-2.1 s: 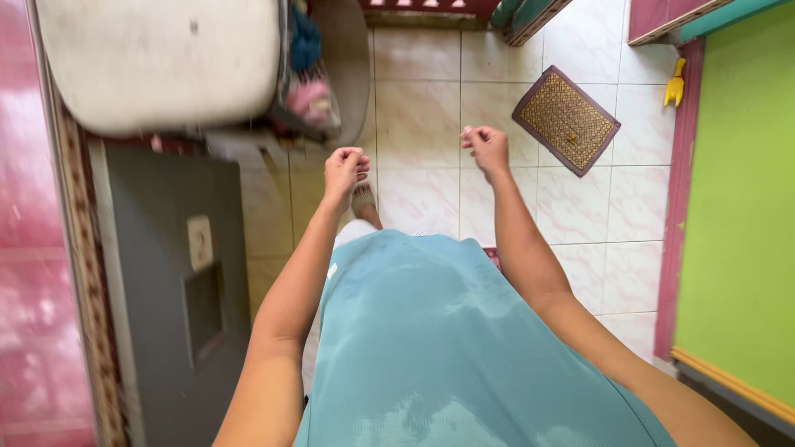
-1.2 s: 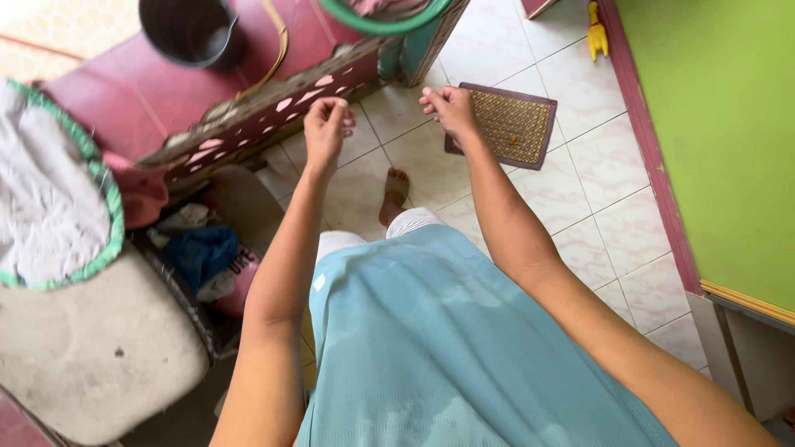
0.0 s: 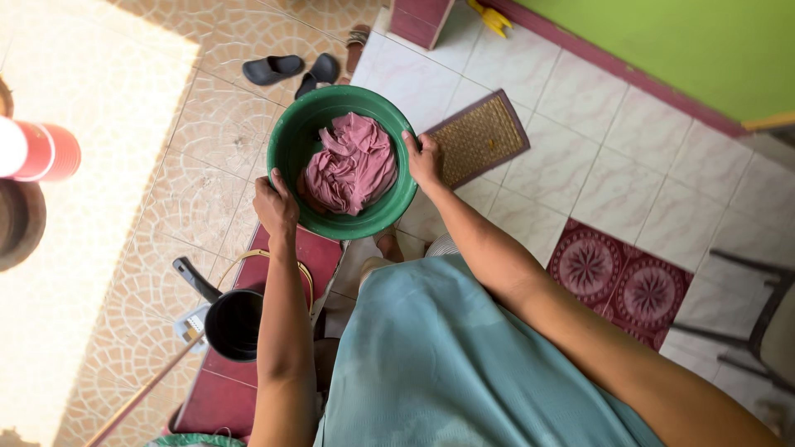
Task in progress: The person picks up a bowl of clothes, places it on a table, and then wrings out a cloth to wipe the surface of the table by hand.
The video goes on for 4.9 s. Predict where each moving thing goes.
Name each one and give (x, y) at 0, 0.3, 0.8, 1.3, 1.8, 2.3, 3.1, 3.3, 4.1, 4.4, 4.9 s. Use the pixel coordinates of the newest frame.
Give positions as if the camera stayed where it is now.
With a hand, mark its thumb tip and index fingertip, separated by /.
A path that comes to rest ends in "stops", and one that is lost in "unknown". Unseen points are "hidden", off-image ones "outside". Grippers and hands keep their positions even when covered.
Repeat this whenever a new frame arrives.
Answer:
green plastic basin: (344, 161) (416, 159) (607, 248) (718, 396) outside outside outside outside outside stops
pink cloth: (349, 164) (401, 163) (540, 223) (618, 335) (670, 399) (724, 440) outside outside outside outside outside
left hand: (275, 170)/(276, 185) (352, 142)/(345, 157) (582, 194)/(556, 196) (725, 334)/(697, 322) outside/(790, 406) outside outside outside outside outside outside
right hand: (404, 132)/(417, 151) (483, 156)/(483, 178) (671, 294)/(645, 311) outside outside outside outside outside outside outside outside

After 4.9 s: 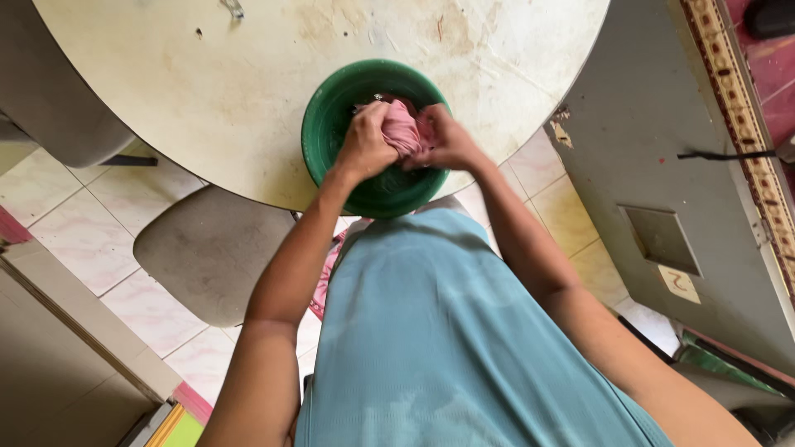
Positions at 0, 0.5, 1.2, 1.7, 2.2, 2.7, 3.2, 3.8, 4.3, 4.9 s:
pink cloth: (397, 129) (374, 139) (385, 120) (389, 144) (384, 119) (383, 122) (361, 104) (491, 52) (514, 80) (415, 25)
left hand: (398, 133)/(394, 110) (359, 162)/(337, 95) (409, 166)/(404, 114) (413, 147)/(397, 126) (408, 137)/(393, 108) (405, 134)/(388, 97) (386, 112)/(363, 94) (468, 87)/(430, 42) (483, 73)/(473, 46) (304, 140)/(304, 160)
right hand: (407, 162)/(419, 119) (398, 148)/(387, 124) (373, 135)/(390, 70) (363, 117)/(378, 113) (438, 111)/(384, 125) (384, 167)/(377, 144) (365, 144)/(374, 124) (526, 76)/(548, 51) (500, 93)/(534, 73) (410, 54)/(420, 10)

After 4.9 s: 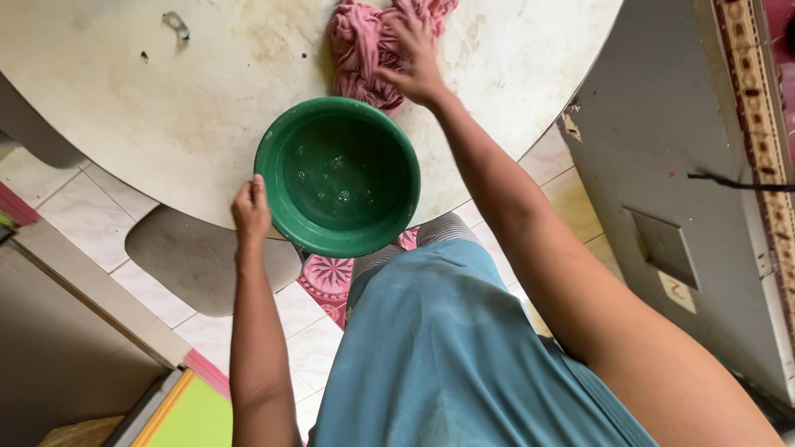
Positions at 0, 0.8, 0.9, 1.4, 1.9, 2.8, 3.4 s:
green plastic basin: (337, 176) (384, 162) (400, 158) (505, 90) (525, 50) (244, 116) (236, 120)
left hand: (259, 175)/(263, 190) (301, 152)/(312, 172) (320, 145)/(331, 162) (437, 45)/(424, 77) (440, 10)/(445, 28) (147, 132)/(178, 151) (138, 117)/(164, 145)
right hand: (373, 77)/(383, 25) (464, 146)/(466, 167) (484, 145)/(482, 165) (596, 97)/(580, 119) (624, 40)/(615, 69) (284, 88)/(313, 87) (250, 31)/(276, 38)

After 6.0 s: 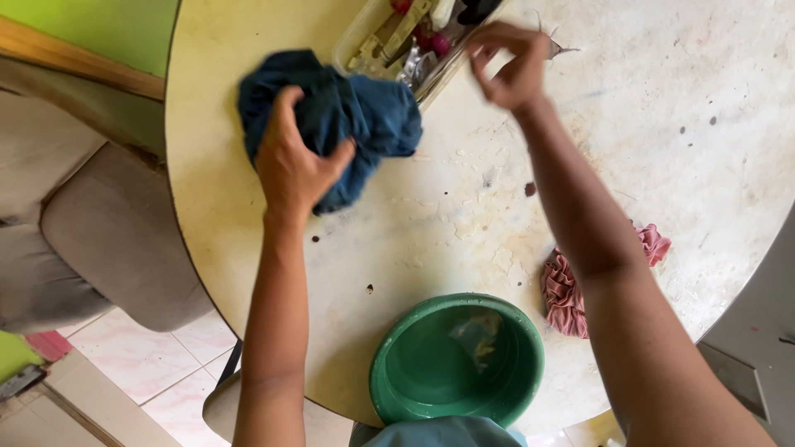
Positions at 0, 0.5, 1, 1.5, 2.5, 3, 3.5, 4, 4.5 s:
dark blue cloth: (330, 124) (321, 106) (322, 112) (320, 111) outside (425, 18) (428, 19) (463, 84) (658, 239)
peach cloth: hidden hidden hidden outside (485, 12) (505, 18) (512, 15) outside (744, 186)
clear plastic container of small items: (407, 40) (407, 40) (407, 40) (407, 40) (407, 40) (406, 70) (397, 69) (437, 122) (621, 267)
wooden stick with white end loop: hidden hidden outside outside outside outside outside outside (794, 259)
left hand: (350, 143)/(304, 94) (364, 126)/(315, 81) (362, 118)/(315, 79) (356, 117)/(313, 80) outside outside unknown

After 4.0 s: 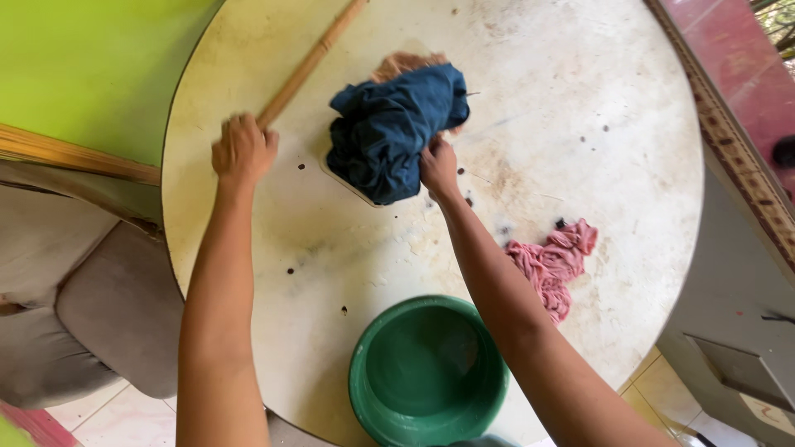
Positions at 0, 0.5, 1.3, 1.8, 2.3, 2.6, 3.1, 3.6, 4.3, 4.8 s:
dark blue cloth: (395, 130) (571, 223) outside outside outside outside outside outside outside outside
peach cloth: (407, 65) (592, 151) outside outside outside outside outside outside outside outside
clear plastic container of small items: (379, 161) (545, 249) outside outside outside outside outside outside outside outside
wooden stick with white end loop: (308, 65) (527, 152) outside outside outside outside outside outside outside outside
left hand: (268, 130)/(251, 129) (423, 211)/(391, 208) outside/(729, 439) outside outside outside outside outside outside (770, 442)/(745, 419)
right hand: (424, 142)/(426, 150) (591, 242)/(579, 249) outside outside outside outside outside outside outside outside

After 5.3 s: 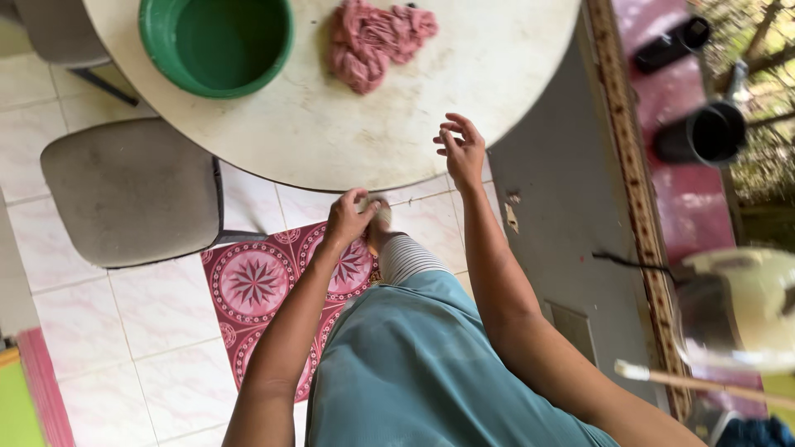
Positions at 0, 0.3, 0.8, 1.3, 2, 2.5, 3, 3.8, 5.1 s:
left hand: (378, 204)/(365, 192) (335, 140)/(323, 133) (348, 83)/(337, 73) (297, 119)/(290, 120) (239, 150)/(216, 158) (238, 157)/(237, 158) (224, 190)/(224, 190) (191, 249)/(192, 244) (159, 299)/(146, 300)
right hand: (444, 128)/(448, 115) (396, 56)/(403, 39) (362, 49)/(374, 27) (411, 86)/(416, 83) (384, 170)/(408, 185) (379, 179)/(389, 183) (362, 218)/(373, 223) (325, 288)/(340, 287) (273, 348)/(271, 362)

